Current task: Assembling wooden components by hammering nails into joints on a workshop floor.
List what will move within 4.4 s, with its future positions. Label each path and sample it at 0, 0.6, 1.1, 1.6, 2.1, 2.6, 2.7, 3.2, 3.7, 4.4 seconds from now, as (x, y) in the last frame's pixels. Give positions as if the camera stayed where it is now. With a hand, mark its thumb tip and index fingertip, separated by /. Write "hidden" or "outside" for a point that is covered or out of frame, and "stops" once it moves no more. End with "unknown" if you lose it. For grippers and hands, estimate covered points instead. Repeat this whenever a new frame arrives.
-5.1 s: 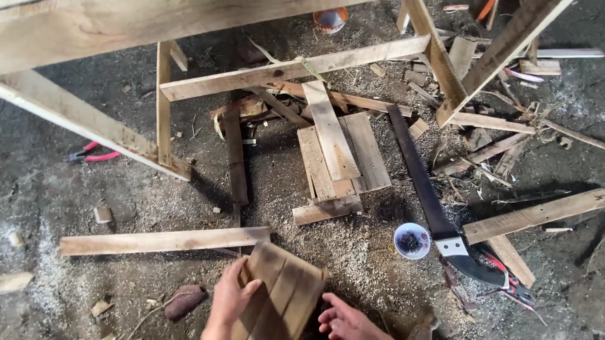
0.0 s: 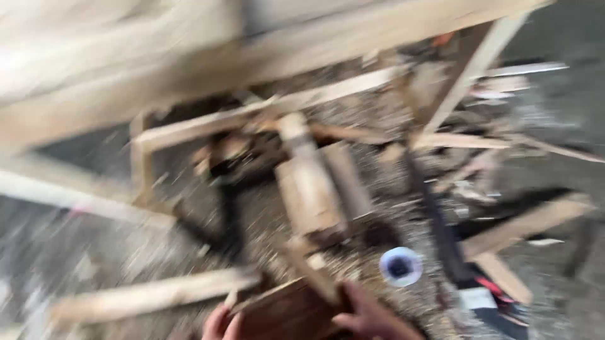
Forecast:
slatted wooden box: hidden (286, 319) (279, 339) (287, 332) (288, 332) (285, 336) (287, 336) (286, 337) (291, 332) (298, 326)
brown plank with a thin split end: (317, 274) (334, 299) (309, 318) (308, 315) (308, 315) (308, 317) (308, 317) (308, 318) (310, 314) (315, 314)
right hand: (335, 316)/(331, 290) (365, 330)/(354, 283) (334, 329)/(323, 292) (332, 329)/(322, 290) (332, 328)/(322, 290) (336, 329)/(325, 292) (335, 330)/(324, 292) (335, 332)/(325, 295) (333, 330)/(321, 291) (328, 331)/(319, 294)

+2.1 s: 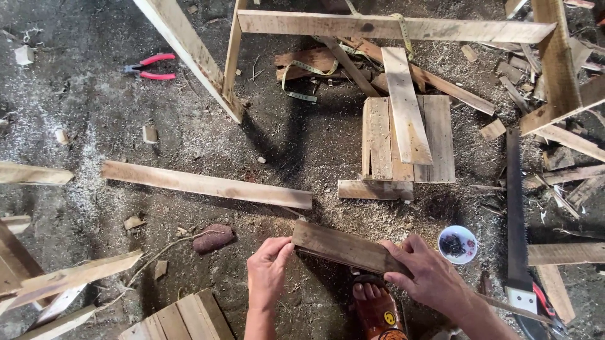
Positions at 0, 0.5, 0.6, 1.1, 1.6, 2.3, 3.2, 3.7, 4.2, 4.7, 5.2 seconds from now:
slatted wooden box: (348, 264) (347, 267) (348, 267) (348, 267) (347, 265) (361, 263) (372, 255) (368, 266) (346, 271) (348, 273) (352, 270)
brown plank with a thin split end: (371, 257) (370, 259) (371, 259) (371, 260) (371, 257) (381, 259) (383, 263) (379, 260) stops
left hand: (293, 247)/(294, 238) (296, 252)/(294, 239) (296, 252)/(294, 239) (296, 253)/(294, 240) (296, 248)/(292, 240) (359, 242)/(348, 230) (350, 240)/(338, 244) (353, 240)/(343, 243) (288, 245)/(290, 236) (295, 249)/(294, 238) (292, 247)/(293, 238)
right hand: (388, 278)/(387, 240) (391, 280)/(388, 243) (390, 281)/(388, 243) (390, 282)/(388, 246) (389, 280)/(386, 240) (389, 278)/(388, 243) (404, 287)/(413, 253) (378, 279)/(376, 247) (387, 275)/(383, 243) (383, 277)/(380, 243) (378, 282)/(376, 242)

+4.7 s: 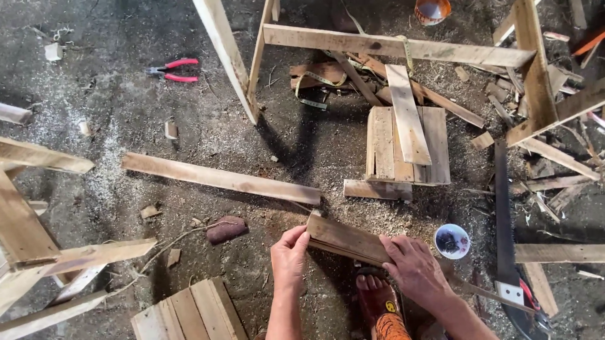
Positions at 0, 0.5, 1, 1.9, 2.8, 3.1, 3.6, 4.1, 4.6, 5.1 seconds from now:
slatted wooden box: (357, 257) (361, 256) (361, 253) (349, 235) (352, 231) (352, 229) (361, 244) (339, 246) stops
brown plank with a thin split end: (378, 250) (380, 249) (378, 249) (373, 249) (364, 251) (367, 250) (374, 242) (379, 242) (381, 242) (384, 246)
left hand: (310, 234)/(309, 226) (307, 233)/(307, 227) (302, 242)/(309, 225) (299, 233)/(294, 229) (296, 231)/(290, 225) (298, 230)/(293, 225) (306, 228)/(305, 224) (298, 229)/(303, 221) (313, 230)/(309, 221) (307, 229)/(309, 224)
right hand: (386, 268)/(384, 236) (381, 272)/(381, 234) (408, 270)/(376, 238) (577, 287)/(592, 265) (465, 252)/(447, 239) (464, 248)/(450, 242) (415, 244)/(412, 243) (326, 227)/(325, 228) (326, 226)/(324, 226) (321, 228)/(322, 228)

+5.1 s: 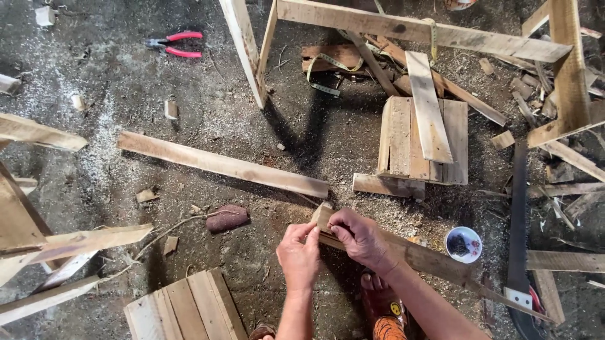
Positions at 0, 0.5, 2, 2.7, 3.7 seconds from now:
slatted wooden box: (344, 247) (377, 255) (376, 256) (377, 256) (382, 257)
brown plank with a thin split end: (399, 251) (406, 251) (404, 255) (407, 253) (411, 255)
small nail: (328, 228) (333, 228) (314, 227) (323, 227) (326, 226)
left hand: (316, 228)/(317, 223) (335, 232)/(334, 223) (312, 228)/(316, 223) (325, 230)/(327, 224) (325, 228)/(329, 224)
right hand: (331, 228)/(332, 228) (333, 229)/(332, 229) (338, 241)/(338, 209) stops

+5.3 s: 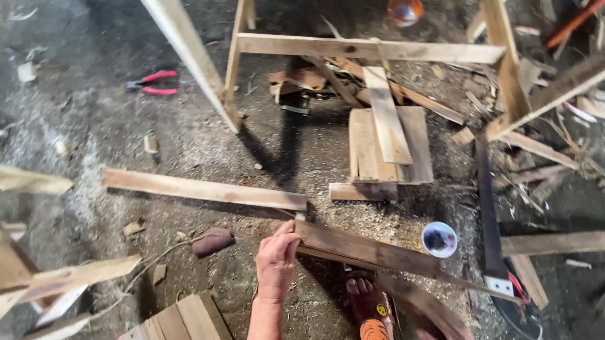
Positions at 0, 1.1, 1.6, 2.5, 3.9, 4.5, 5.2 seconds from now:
slatted wooden box: (348, 260) (325, 260) (324, 260) (333, 259) (333, 247) (314, 250) (314, 254)
brown plank with a thin split end: (371, 251) (369, 254) (371, 255) (356, 248) (360, 241) (363, 248) (364, 253)
long-handled claw hammer: hidden (362, 277) (362, 275) (390, 259) (413, 186) (411, 177) (411, 177)
left hand: (300, 242)/(302, 236) (298, 241)/(298, 245) (300, 247)/(297, 236) (310, 250)/(296, 221) (297, 237)/(290, 218) (295, 243)/(286, 224) (294, 246)/(289, 233)

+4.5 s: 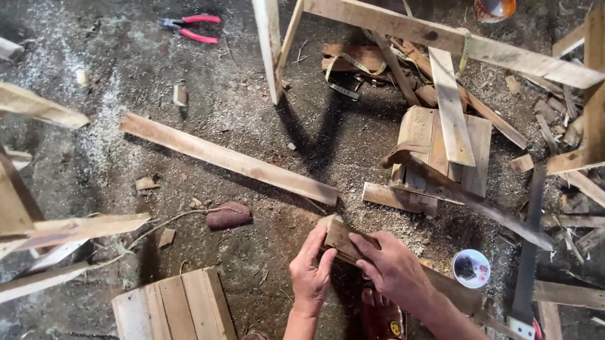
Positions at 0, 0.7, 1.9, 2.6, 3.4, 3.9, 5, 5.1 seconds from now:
slatted wooden box: (352, 260) (349, 262) (348, 266) (351, 267) (354, 265) (369, 276) (356, 266) (358, 267)
left hand: (335, 249)/(327, 224) (329, 249)/(325, 233) (323, 240)/(324, 237) (332, 246)/(334, 241) (334, 246)/(337, 240) (334, 249)/(336, 242) (333, 251)/(329, 230) (334, 250)/(330, 231)
right hand: (357, 265)/(351, 231) (357, 266)/(349, 234) (355, 269)/(350, 238) (356, 268)/(349, 238) (369, 258)/(341, 243) (370, 231)/(372, 214) (336, 239)/(340, 240) (334, 240)/(339, 239)

